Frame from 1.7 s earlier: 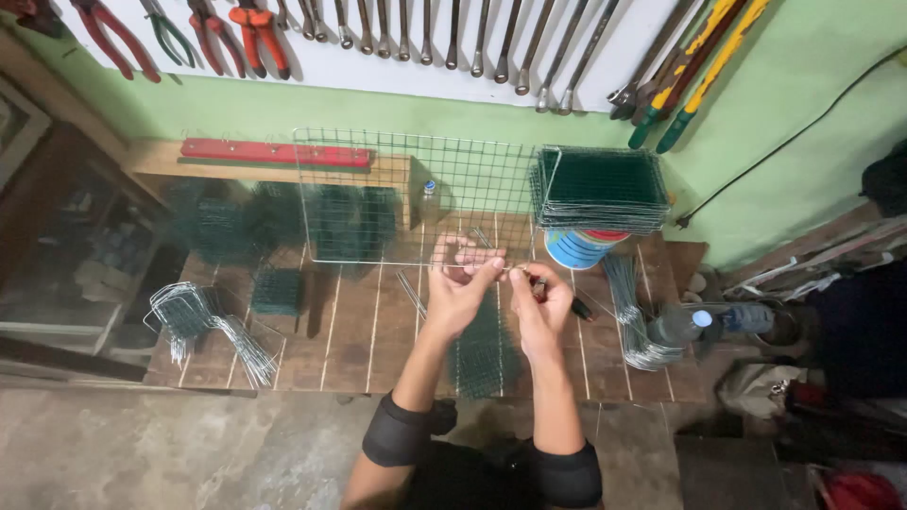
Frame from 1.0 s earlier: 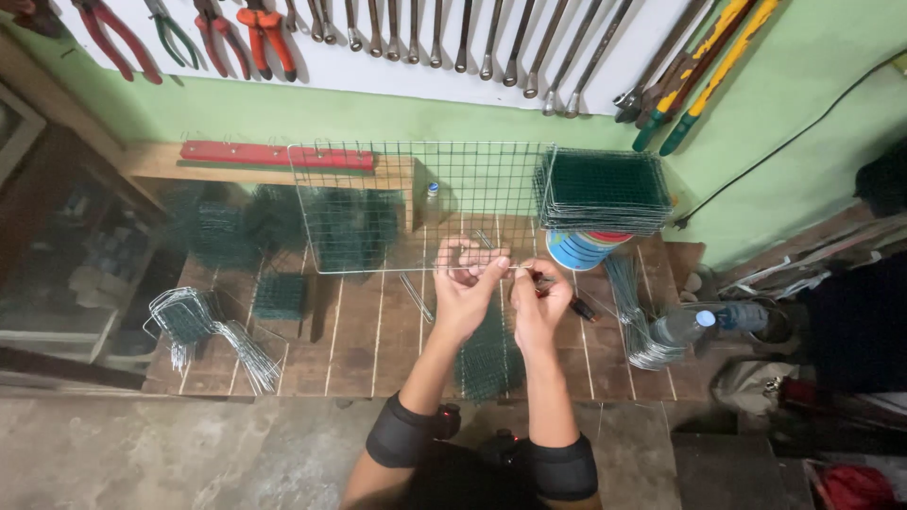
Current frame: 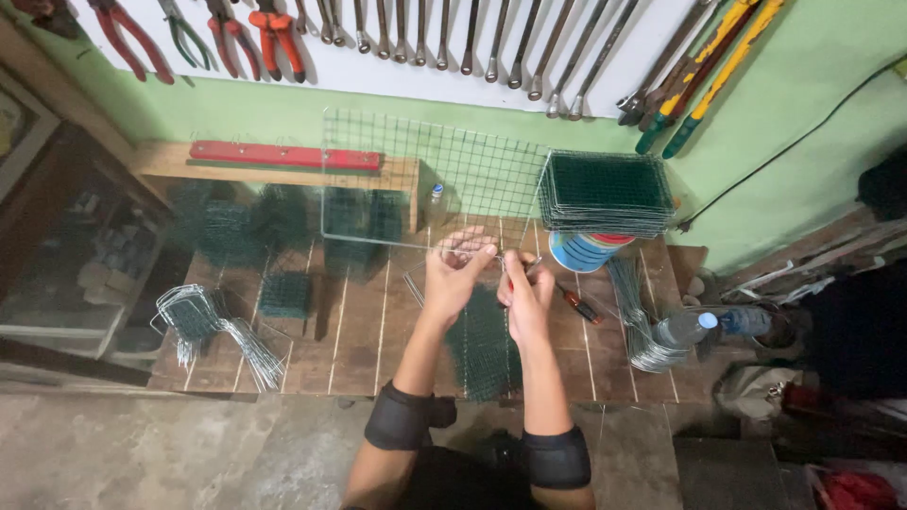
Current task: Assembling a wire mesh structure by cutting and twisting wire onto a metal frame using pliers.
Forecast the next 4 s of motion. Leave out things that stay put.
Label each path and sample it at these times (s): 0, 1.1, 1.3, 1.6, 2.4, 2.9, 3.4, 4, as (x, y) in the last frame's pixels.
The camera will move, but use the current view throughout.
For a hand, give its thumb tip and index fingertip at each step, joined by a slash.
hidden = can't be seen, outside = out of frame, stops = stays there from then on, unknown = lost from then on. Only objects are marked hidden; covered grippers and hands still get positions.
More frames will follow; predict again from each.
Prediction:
wire mesh panel with metal frame: (431, 184) (439, 206) (436, 207) (432, 199) (433, 199) (434, 204) (436, 210) (430, 201)
left hand: (491, 250)/(483, 229) (478, 252)/(454, 223) (478, 256)/(451, 228) (488, 260)/(460, 230) (496, 259)/(469, 236) (494, 260)/(472, 238) (491, 263)/(470, 242) (483, 262)/(460, 236)
right hand: (510, 254)/(510, 264) (499, 267)/(501, 255) (498, 268)/(500, 255) (506, 265)/(504, 269) (513, 262)/(514, 268) (514, 260)/(518, 269) (511, 262)/(518, 265) (496, 272)/(497, 258)

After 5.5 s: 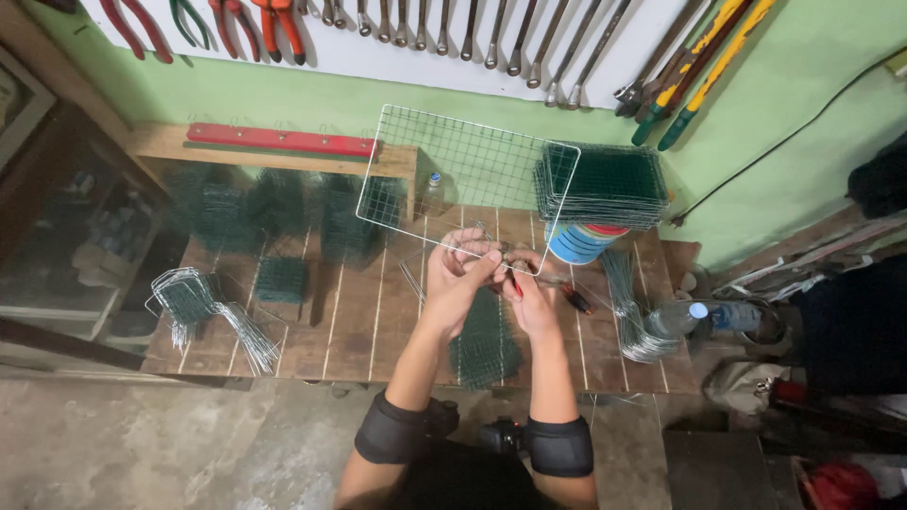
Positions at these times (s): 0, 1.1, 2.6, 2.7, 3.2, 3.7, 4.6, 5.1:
wire mesh panel with metal frame: (465, 187) (478, 201) (426, 177) (426, 177) (448, 177) (447, 168) (444, 171) (438, 180)
small red-handled pliers: (514, 279) (529, 275) (547, 287) (551, 282) (544, 272) (542, 270) (539, 272) (530, 273)
left hand: (493, 255)/(481, 232) (500, 267)/(490, 244) (473, 242)/(456, 222) (474, 241)/(456, 221) (495, 268)/(480, 222) (492, 260)/(460, 211) (492, 260)/(474, 223) (485, 254)/(476, 240)
right hand: (517, 266)/(510, 257) (514, 274)/(514, 271) (513, 280)/(524, 251) (518, 275)/(530, 248) (520, 257)/(518, 263) (513, 257)/(517, 271) (511, 255)/(525, 277) (504, 259)/(516, 281)

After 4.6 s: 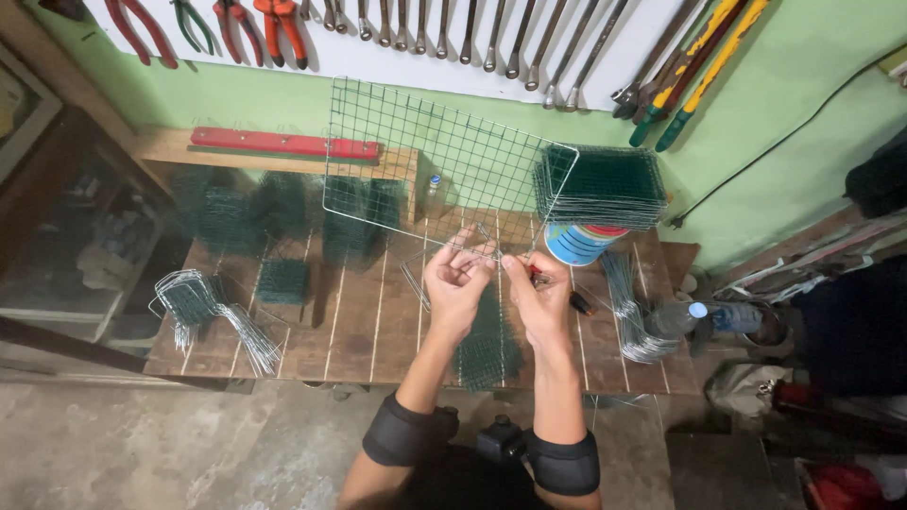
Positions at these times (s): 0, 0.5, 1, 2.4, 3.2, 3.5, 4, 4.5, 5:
wire mesh panel with metal frame: (441, 176) (434, 185) (452, 176) (444, 187) (448, 184) (446, 184) (445, 186) (452, 201) (465, 213)
small red-handled pliers: (536, 276) (527, 278) (539, 277) (542, 281) (541, 276) (538, 279) (535, 280) (554, 279) (536, 292)
left hand: (488, 265)/(471, 227) (482, 259)/(473, 244) (490, 265)/(486, 235) (487, 267)/(477, 239) (492, 265)/(479, 239) (488, 263)/(460, 232) (483, 258)/(475, 244) (480, 255)/(476, 229) (485, 263)/(484, 240)
right hand: (508, 260)/(522, 282) (500, 264)/(512, 286) (513, 261)/(518, 277) (517, 261)/(517, 279) (519, 258)/(527, 280) (515, 259)/(521, 281) (512, 259)/(521, 283) (532, 262)/(529, 272) (504, 274)/(520, 285)

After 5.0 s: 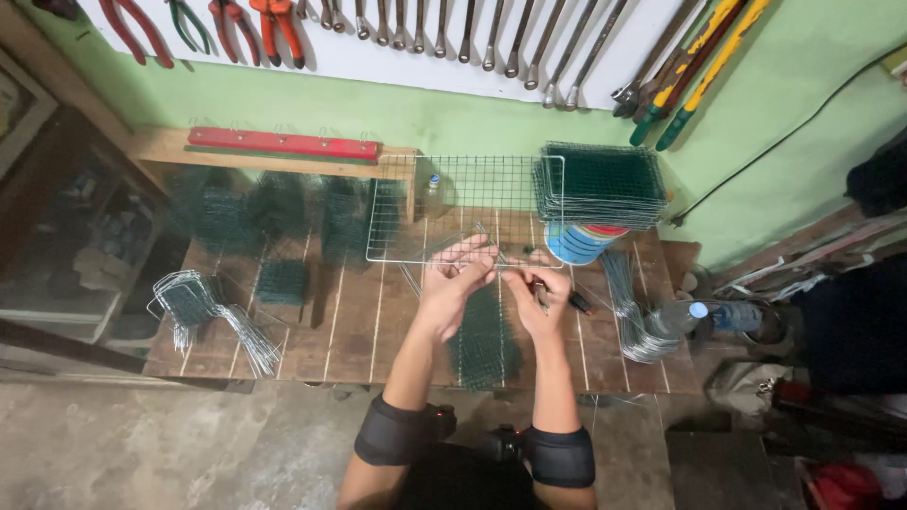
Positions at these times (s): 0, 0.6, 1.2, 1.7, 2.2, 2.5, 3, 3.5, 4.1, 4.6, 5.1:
wire mesh panel with metal frame: (466, 211) (474, 207) (446, 193) (442, 196) (445, 200) (445, 208) (442, 208) (448, 196) (509, 205) (539, 216) (543, 221)
small red-handled pliers: (537, 289) (547, 291) (507, 272) (506, 273) (511, 270) (509, 269) (498, 267) (517, 275) (556, 272) (574, 279) (583, 287)
left hand: (486, 261)/(485, 237) (504, 267)/(496, 239) (477, 247)/(472, 225) (485, 250)/(478, 228) (491, 252)/(484, 232) (487, 254)/(481, 237) (481, 250)/(477, 235) (485, 251)/(482, 228) (519, 250)/(510, 223) (544, 262)/(539, 235) (559, 269)/(551, 243)
right hand: (506, 272)/(521, 282) (517, 270)/(529, 277) (502, 273)/(495, 273) (501, 266)/(498, 269) (505, 264)/(500, 274) (502, 265)/(498, 286) (495, 266)/(484, 275) (508, 268)/(502, 261) (533, 269)/(545, 266) (553, 275)/(560, 267) (567, 272)/(574, 277)

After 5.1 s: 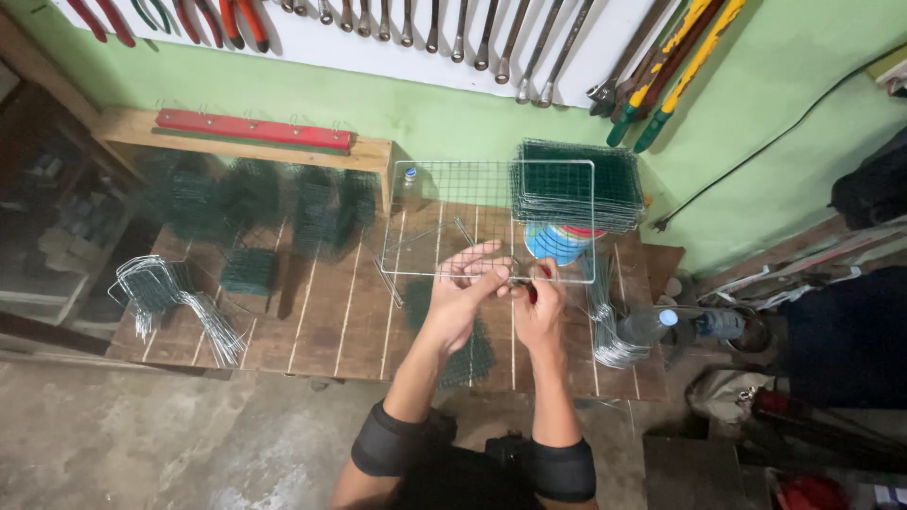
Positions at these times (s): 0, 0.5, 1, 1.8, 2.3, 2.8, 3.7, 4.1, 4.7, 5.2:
wire mesh panel with metal frame: (490, 220) (490, 213) (489, 211) (465, 218) (469, 199) (469, 203) (483, 207) (460, 182) (430, 175) (413, 172)
small red-handled pliers: (530, 290) (534, 292) (551, 296) (534, 288) (505, 282) (507, 283) (509, 273) (498, 272) (493, 260) (463, 258)
left hand: (503, 271)/(499, 243) (504, 269)/(500, 243) (506, 271)/(502, 244) (496, 266)/(494, 246) (493, 253)/(489, 232) (495, 256)/(491, 237) (496, 254)/(495, 241) (482, 235)/(481, 218) (457, 238)/(448, 212) (434, 231)/(429, 209)
right hand: (512, 274)/(523, 279) (507, 288)/(524, 279) (518, 278)/(537, 278) (507, 275)/(521, 288) (510, 272)/(494, 273) (512, 275)/(503, 273) (509, 265)/(501, 294) (501, 250)/(490, 272) (483, 237)/(480, 243) (462, 233)/(459, 246)

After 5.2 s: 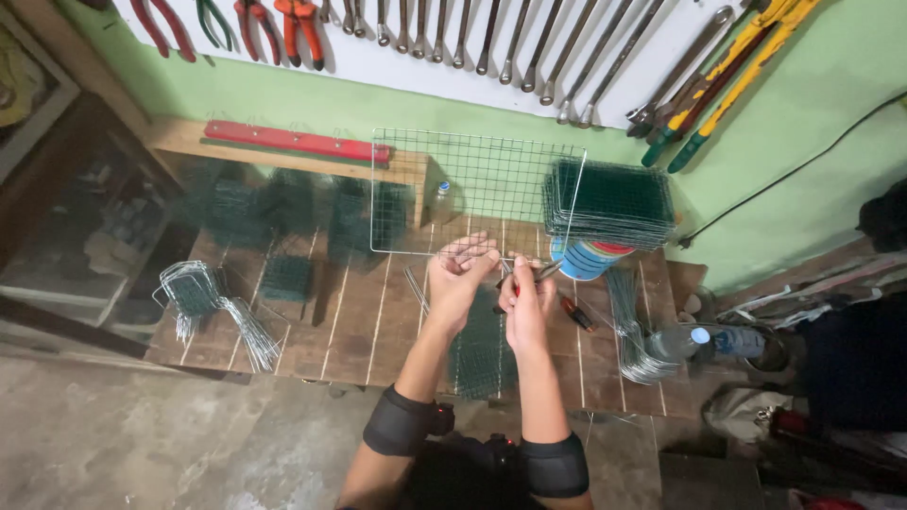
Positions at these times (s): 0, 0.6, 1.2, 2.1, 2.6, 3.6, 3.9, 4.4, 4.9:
wire mesh panel with metal frame: (475, 200) (469, 203) (466, 205) (488, 212) (490, 214) (455, 202) (460, 204) (460, 208) (476, 224)
small red-handled pliers: (522, 282) (511, 287) (516, 293) (532, 297) (533, 296) (497, 281) stops
left hand: (494, 256)/(487, 235) (482, 258)/(461, 230) (474, 268)/(441, 227) (482, 264)/(471, 235) (496, 275)/(478, 245) (470, 258)/(458, 232) (474, 260)/(463, 235) (476, 261)/(470, 240) (480, 269)/(482, 256)
right hand: (521, 258)/(517, 271) (510, 262)/(499, 266) (503, 274)/(499, 286) (511, 282)/(514, 270) (517, 276)/(517, 276) (495, 277)/(485, 273) (496, 274)/(481, 281) (500, 273)/(482, 288) (505, 275)/(494, 305)

